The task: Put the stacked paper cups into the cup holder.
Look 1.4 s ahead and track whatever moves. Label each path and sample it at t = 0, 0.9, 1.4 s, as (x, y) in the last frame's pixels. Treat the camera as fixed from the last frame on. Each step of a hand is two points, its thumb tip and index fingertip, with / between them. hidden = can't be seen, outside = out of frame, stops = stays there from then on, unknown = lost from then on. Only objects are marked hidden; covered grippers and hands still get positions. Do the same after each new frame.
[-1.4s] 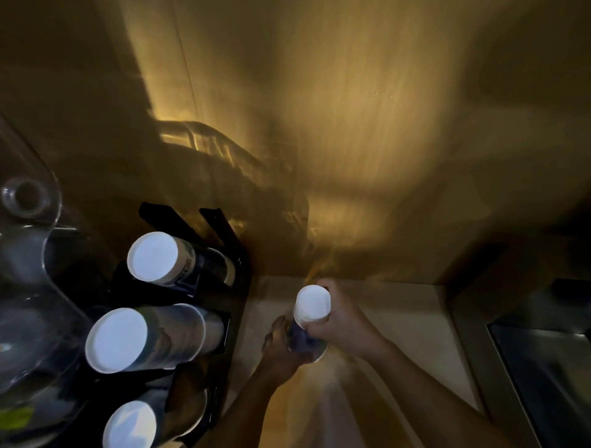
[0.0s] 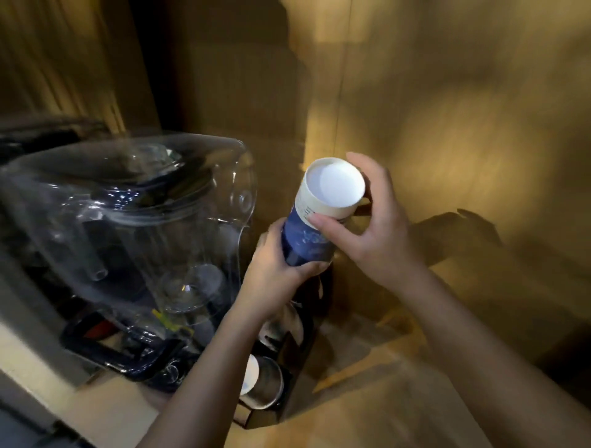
stack of blue and white paper cups: (320, 211) (295, 224) (295, 250)
left hand: (329, 263)/(298, 215) (310, 261)/(285, 224) (297, 262)/(288, 240)
right hand: (312, 217)/(344, 158) (287, 230)/(297, 195) (291, 256)/(293, 244)

